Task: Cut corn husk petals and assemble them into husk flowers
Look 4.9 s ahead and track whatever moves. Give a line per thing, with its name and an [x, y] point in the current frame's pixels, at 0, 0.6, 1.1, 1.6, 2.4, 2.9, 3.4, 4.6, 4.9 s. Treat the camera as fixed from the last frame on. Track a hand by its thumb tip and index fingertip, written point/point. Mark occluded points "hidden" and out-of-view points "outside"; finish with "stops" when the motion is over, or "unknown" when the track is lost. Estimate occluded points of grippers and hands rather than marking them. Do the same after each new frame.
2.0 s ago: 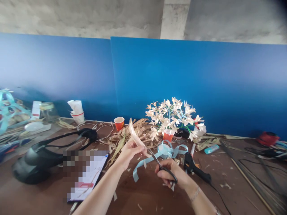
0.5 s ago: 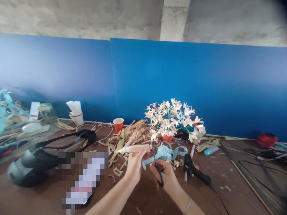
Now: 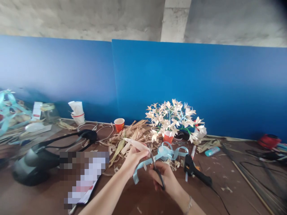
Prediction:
black-handled scissors: [156, 168] [156, 168] [156, 168] [156, 167] [155, 169] [155, 171] [154, 172] [154, 174] [154, 174]
left hand: [149, 151]/[147, 147] [146, 145]/[145, 148] [146, 146]/[146, 148] [146, 146]/[145, 148] [144, 144]/[146, 147] [145, 145]/[146, 150] [144, 147]/[144, 151] [144, 147]/[143, 152] [144, 146]/[142, 153]
right hand: [149, 169]/[150, 173] [150, 169]/[151, 172] [149, 168]/[151, 173] [149, 169]/[152, 175] [148, 172]/[153, 176] [148, 175]/[152, 178] [148, 177]/[152, 179] [148, 180]/[151, 182] [148, 179]/[152, 182]

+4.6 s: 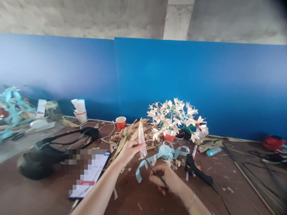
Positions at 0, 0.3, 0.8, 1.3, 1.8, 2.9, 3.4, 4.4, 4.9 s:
black-handled scissors: [155, 173] [155, 172] [156, 171] [156, 169] [156, 168] [157, 168] [157, 168] [165, 164] [166, 165]
left hand: [145, 145]/[144, 151] [145, 144]/[143, 151] [145, 143]/[145, 147] [144, 143]/[145, 146] [145, 143]/[146, 144] [147, 146]/[148, 146] [147, 146]/[148, 147] [153, 152]/[154, 155] [152, 149]/[154, 152]
right hand: [149, 178]/[152, 180] [149, 177]/[152, 180] [149, 175]/[154, 178] [150, 173]/[153, 176] [150, 171]/[153, 175] [150, 170]/[153, 173] [150, 170]/[153, 173] [155, 161]/[159, 157] [156, 162]/[158, 156]

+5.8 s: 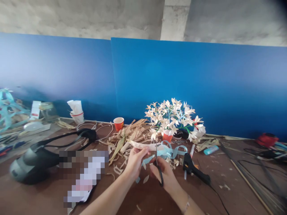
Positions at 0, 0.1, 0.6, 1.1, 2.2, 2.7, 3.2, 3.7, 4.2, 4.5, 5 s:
pale corn husk strip: [143, 146] [144, 147] [141, 145] [140, 140] [143, 143] stops
left hand: [150, 147]/[148, 151] [151, 149]/[149, 153] [147, 146]/[146, 150] [143, 142]/[140, 145] [147, 145]/[143, 150] [147, 146]/[144, 150] [147, 145]/[144, 149] [147, 146]/[144, 149] [147, 146]/[147, 147] [147, 146]/[148, 146] [145, 145]/[147, 148]
right hand: [150, 165]/[152, 166] [151, 164]/[153, 166] [149, 165]/[153, 167] [147, 172]/[149, 172] [148, 168]/[150, 171] [147, 170]/[149, 172] [148, 167]/[150, 170] [149, 167]/[151, 170] [149, 167]/[151, 171] [149, 168]/[152, 172] [148, 170]/[152, 174]

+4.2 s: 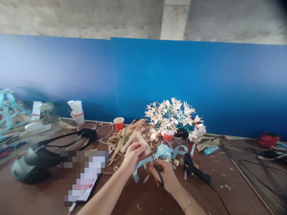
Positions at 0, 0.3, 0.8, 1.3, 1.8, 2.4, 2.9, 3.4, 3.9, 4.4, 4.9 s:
black-handled scissors: [156, 166] [156, 166] [155, 168] [155, 169] [154, 171] [154, 172] [154, 171] [155, 168] stops
right hand: [149, 167]/[151, 171] [149, 168]/[152, 172] [148, 170]/[152, 174] [148, 172]/[152, 175] [149, 175]/[151, 177] [149, 176]/[151, 178] [149, 175]/[152, 178] [149, 171]/[152, 174] stops

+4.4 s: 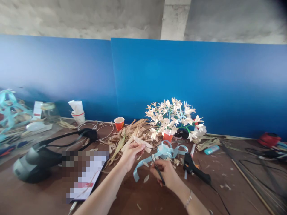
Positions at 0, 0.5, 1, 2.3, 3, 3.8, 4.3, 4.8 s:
black-handled scissors: [156, 167] [156, 167] [163, 165] [156, 167] [156, 168] [155, 168] [154, 169] [154, 172]
right hand: [149, 169]/[152, 171] [149, 170]/[152, 172] [154, 163]/[155, 157] [148, 170]/[149, 169] [149, 168]/[151, 170] [148, 171]/[151, 173] [148, 173]/[151, 175] [149, 177]/[150, 178]

